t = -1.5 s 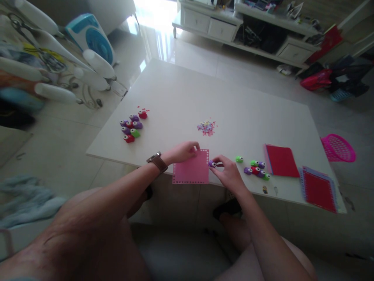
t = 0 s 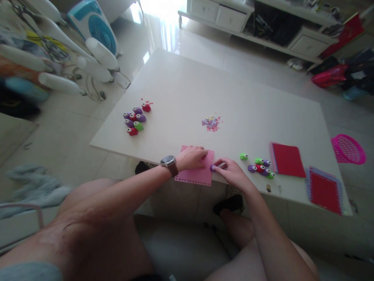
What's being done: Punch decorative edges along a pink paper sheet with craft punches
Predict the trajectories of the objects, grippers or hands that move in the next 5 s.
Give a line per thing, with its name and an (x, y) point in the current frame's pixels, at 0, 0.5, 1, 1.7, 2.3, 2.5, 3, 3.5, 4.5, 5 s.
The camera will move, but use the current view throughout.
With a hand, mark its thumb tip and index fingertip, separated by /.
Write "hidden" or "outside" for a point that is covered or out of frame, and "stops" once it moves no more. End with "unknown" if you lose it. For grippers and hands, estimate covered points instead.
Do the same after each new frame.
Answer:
purple craft punch: (214, 168) (212, 166) (213, 167) (217, 166) (232, 167) hidden hidden hidden (244, 165) (244, 165)
left hand: (204, 164)/(203, 160) (205, 164)/(203, 160) (216, 165)/(204, 159) (208, 161)/(204, 158) (198, 161)/(199, 158) (199, 162)/(199, 158) (199, 162)/(199, 158) (199, 162)/(200, 157) (189, 139)/(190, 133) (158, 125)/(157, 120)
right hand: (213, 166)/(214, 167) (212, 165)/(212, 166) (210, 165)/(218, 167) (216, 166)/(220, 166) (234, 168)/(230, 165) (225, 171)/(218, 164) (220, 162)/(218, 150) (228, 168)/(225, 167) (199, 179)/(197, 177) (194, 174)/(192, 171)

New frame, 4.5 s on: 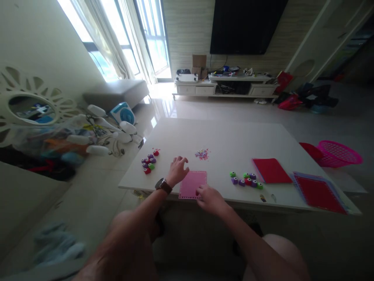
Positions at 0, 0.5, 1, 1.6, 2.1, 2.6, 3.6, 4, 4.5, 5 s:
green craft punch: (151, 166) hidden hidden (184, 166) (197, 169) (199, 168) (204, 171) stops
left hand: (187, 168)/(188, 164) (165, 163)/(164, 160) (158, 170)/(161, 166) (183, 168)/(187, 166) (198, 174)/(200, 170) (205, 172)/(204, 170) (206, 176)/(208, 172) (208, 178)/(209, 172) (209, 179)/(210, 174) (210, 175)/(209, 170)
right hand: (199, 198)/(198, 197) (196, 196)/(194, 194) (180, 223)/(180, 221) (191, 236)/(189, 232) (189, 239)/(188, 233) (190, 241)/(188, 235) (190, 241)/(188, 236) (190, 242)/(188, 236) (190, 241)/(187, 236) (188, 229)/(188, 230)

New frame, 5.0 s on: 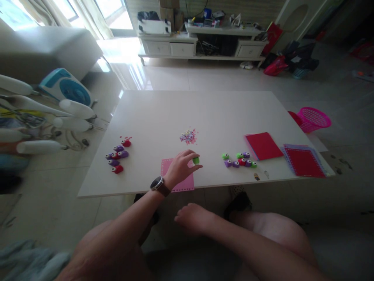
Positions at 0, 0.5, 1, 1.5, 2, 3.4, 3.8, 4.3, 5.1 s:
green craft punch: (196, 161) (197, 160) (204, 164) (205, 166) (203, 168) (201, 170) (200, 175) (199, 175) (197, 173)
left hand: (202, 164)/(200, 157) (201, 161)/(197, 160) (186, 164)/(186, 155) (184, 167)/(185, 160) (187, 158)/(190, 159) (187, 156)/(190, 157) (188, 159)/(191, 158) (188, 174)/(189, 169) (190, 174)/(190, 170)
right hand: (182, 224)/(182, 224) (196, 166)/(194, 158) (203, 167)/(199, 163) (206, 168)/(200, 166) (203, 170)/(202, 167) (200, 172)/(199, 169) (201, 176)/(198, 175) (201, 177)/(198, 177) (197, 176)/(195, 173)

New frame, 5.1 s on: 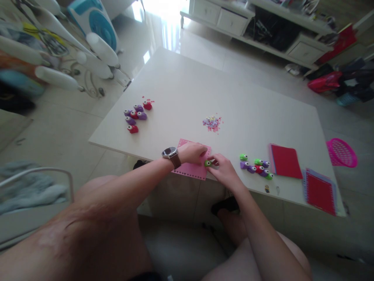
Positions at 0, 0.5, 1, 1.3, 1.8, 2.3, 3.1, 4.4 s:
green craft punch: (209, 163) (208, 164) (208, 164) (208, 164) (211, 164) (233, 166) hidden hidden
left hand: (201, 162)/(202, 157) (213, 164)/(202, 157) (212, 163)/(203, 158) (210, 162)/(205, 156) (204, 155)/(203, 157) (202, 155)/(201, 158) (198, 151)/(197, 154) (197, 150)/(196, 154)
right hand: (208, 166)/(207, 162) (208, 163)/(215, 166) (206, 163)/(216, 164) (206, 162)/(215, 164) (211, 166)/(209, 162) (237, 167)/(232, 165) (217, 162)/(214, 151) (218, 167)/(217, 167)

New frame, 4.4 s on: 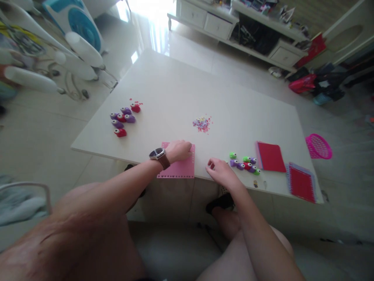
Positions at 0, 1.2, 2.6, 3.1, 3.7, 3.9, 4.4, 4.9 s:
pink paper sheet: (177, 161) (186, 158) stops
left hand: (188, 151)/(187, 154) (193, 152)/(198, 151) unknown
right hand: (209, 166)/(209, 166) (202, 171)/(205, 155) (198, 172)/(205, 156) unknown

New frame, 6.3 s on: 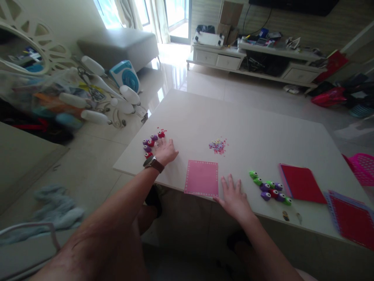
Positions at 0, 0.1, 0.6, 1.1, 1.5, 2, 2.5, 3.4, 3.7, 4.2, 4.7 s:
purple craft punch: (157, 144) (156, 143) (191, 150) (224, 172) (229, 174) (228, 176) (224, 178) (224, 178) (222, 182) (219, 187) (219, 187)
left hand: (175, 151)/(169, 142) (170, 150)/(167, 142) (192, 154)/(191, 150) (219, 179)/(222, 170) (204, 174)/(206, 162) (204, 169)/(205, 169) (208, 167)/(209, 167) (209, 167)/(210, 166) (208, 167)/(211, 166) (212, 184)/(210, 180) (210, 185)/(209, 181)

